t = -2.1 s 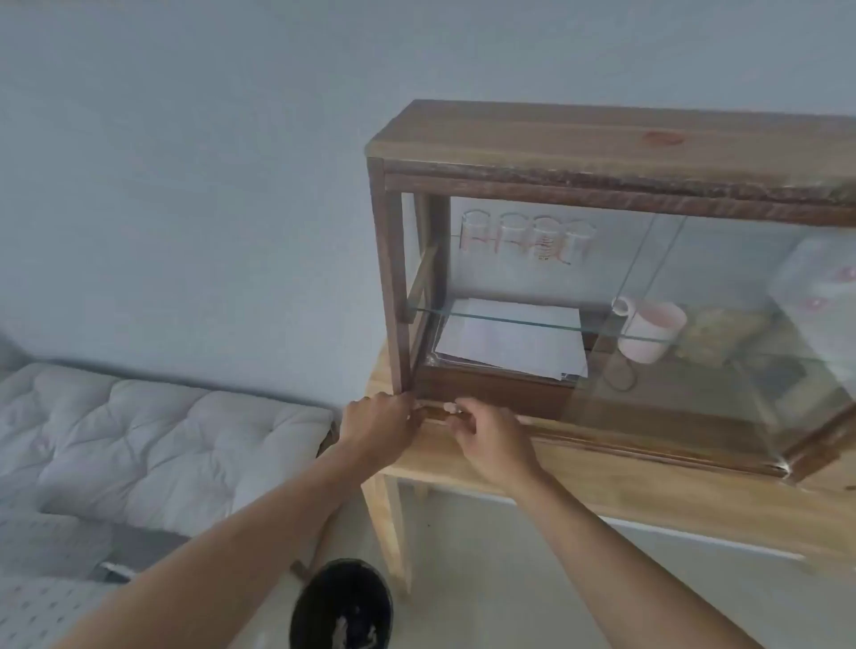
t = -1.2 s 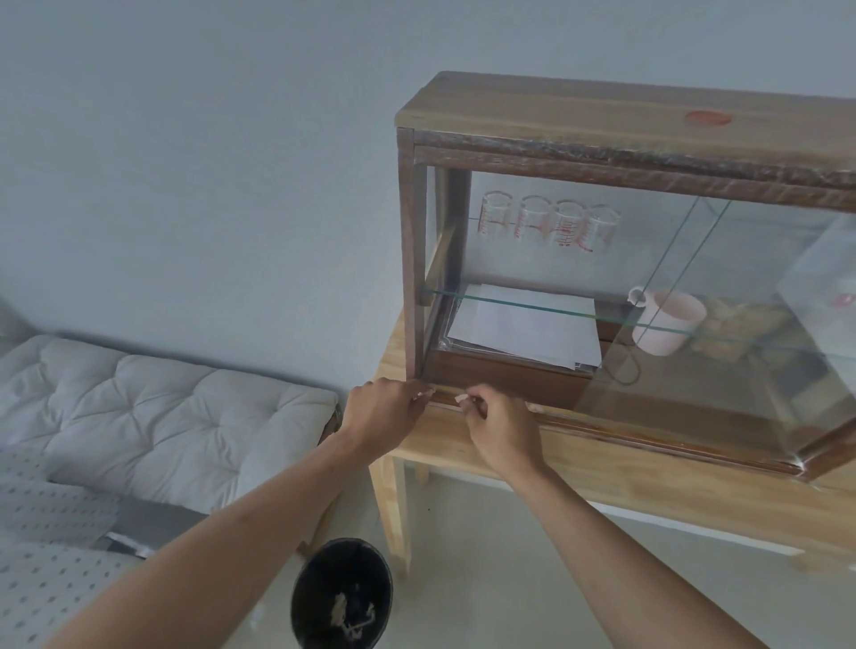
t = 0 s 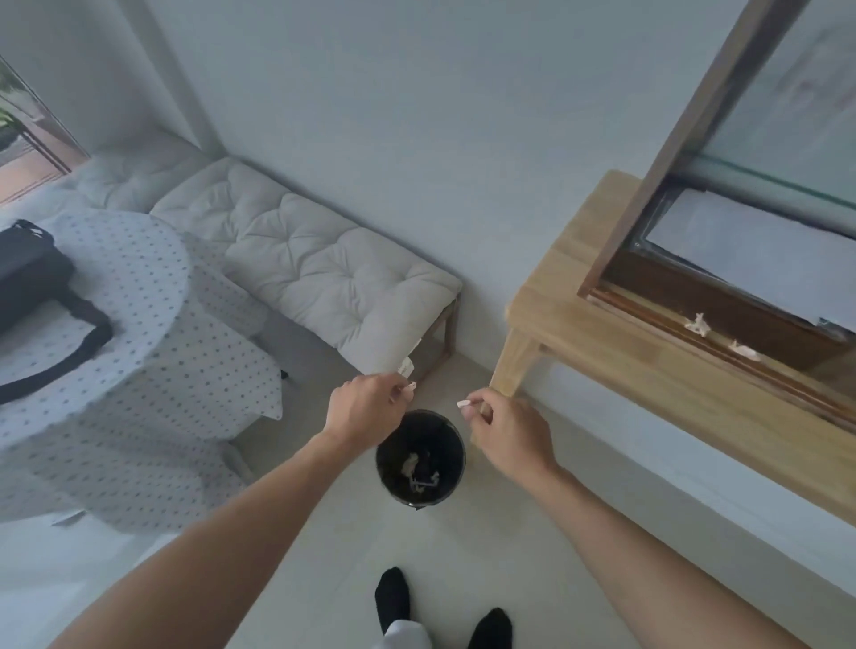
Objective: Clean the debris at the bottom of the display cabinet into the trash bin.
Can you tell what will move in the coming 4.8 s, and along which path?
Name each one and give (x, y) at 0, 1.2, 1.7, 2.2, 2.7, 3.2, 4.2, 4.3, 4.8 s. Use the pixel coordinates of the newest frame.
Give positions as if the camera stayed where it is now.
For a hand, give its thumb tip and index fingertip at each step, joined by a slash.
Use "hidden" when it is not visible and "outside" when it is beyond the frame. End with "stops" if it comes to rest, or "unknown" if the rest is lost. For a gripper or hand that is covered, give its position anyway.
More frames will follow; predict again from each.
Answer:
small white paper scrap: (697, 325) (697, 325) (697, 325) (697, 325) (697, 325) (693, 325) (594, 341) (564, 351) (449, 415)
small white paper scrap: (744, 351) (744, 351) (744, 351) (744, 351) (744, 351) (738, 349) (693, 371) (663, 376) (514, 425)
left hand: (408, 382)/(407, 388) (384, 455)/(386, 434) (415, 436)/(407, 405) (511, 418)/(489, 374) (702, 344)/(683, 288) (712, 331)/(710, 312) (627, 344)/(630, 348) (597, 356)/(598, 360) (447, 413)/(447, 416)
right hand: (467, 401)/(468, 400) (428, 451)/(436, 439) (473, 445)/(487, 430) (600, 456)/(612, 434) (755, 360)/(768, 341) (753, 352)/(754, 342) (702, 375)/(706, 388) (673, 381)/(678, 394) (520, 428)/(525, 438)

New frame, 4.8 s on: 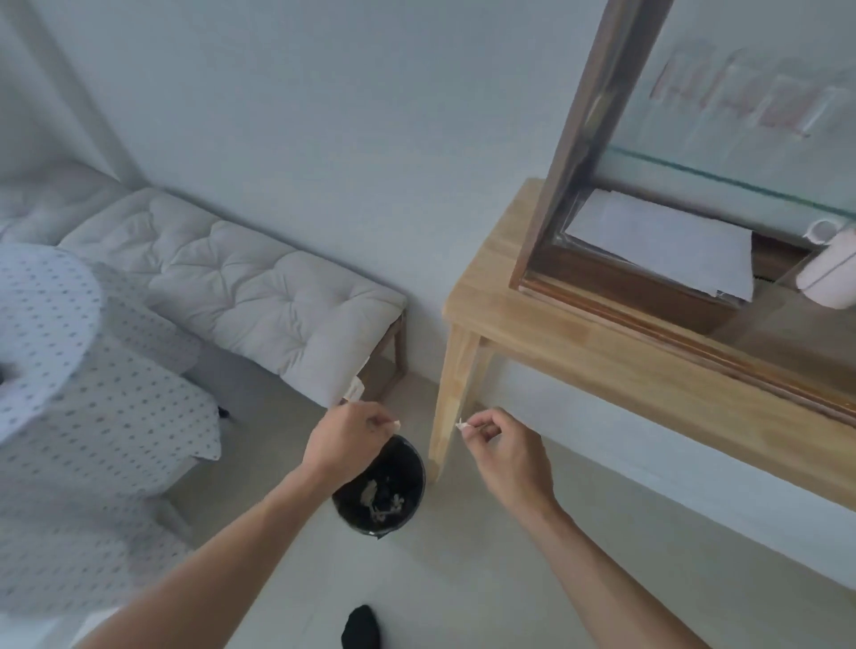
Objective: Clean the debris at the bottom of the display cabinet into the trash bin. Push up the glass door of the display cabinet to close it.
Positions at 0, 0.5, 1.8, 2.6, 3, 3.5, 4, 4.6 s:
small white paper scrap: (396, 424) (342, 482) hidden hidden hidden hidden hidden hidden
small white paper scrap: (461, 424) (393, 476) hidden hidden hidden hidden hidden hidden
sliding glass cabinet door: outside outside outside outside outside outside outside (843, 232)
left hand: (393, 421)/(393, 425) (336, 478)/(340, 482) (382, 456)/(354, 423) (528, 360)/(466, 276) (589, 328)/(539, 237) (573, 312)/(525, 224) (576, 314)/(526, 213) (572, 316)/(530, 214)
right hand: (467, 425)/(472, 434) (393, 474)/(395, 478) (433, 469)/(444, 450) (735, 429)/(744, 381) (841, 393)/outside (775, 357)/outside (718, 336)/outside (639, 327)/(750, 242)

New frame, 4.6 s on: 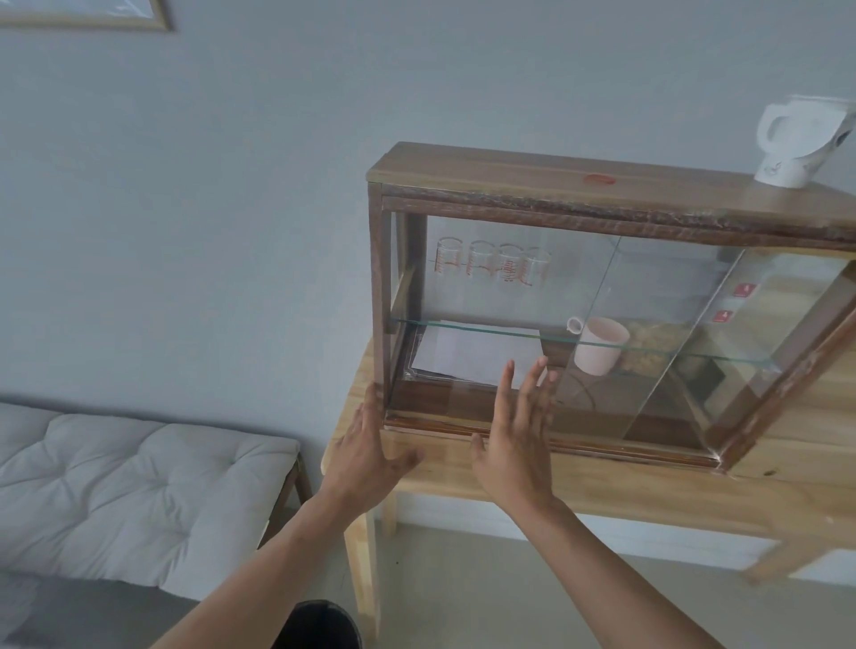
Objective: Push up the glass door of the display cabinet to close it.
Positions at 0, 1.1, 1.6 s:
sliding glass cabinet door: (572, 339) (490, 326) (487, 332)
left hand: (426, 447)/(372, 374) (414, 450)/(369, 376) (406, 455)/(371, 379)
right hand: (478, 437)/(518, 365) (421, 446)/(444, 363) (438, 442)/(445, 369)

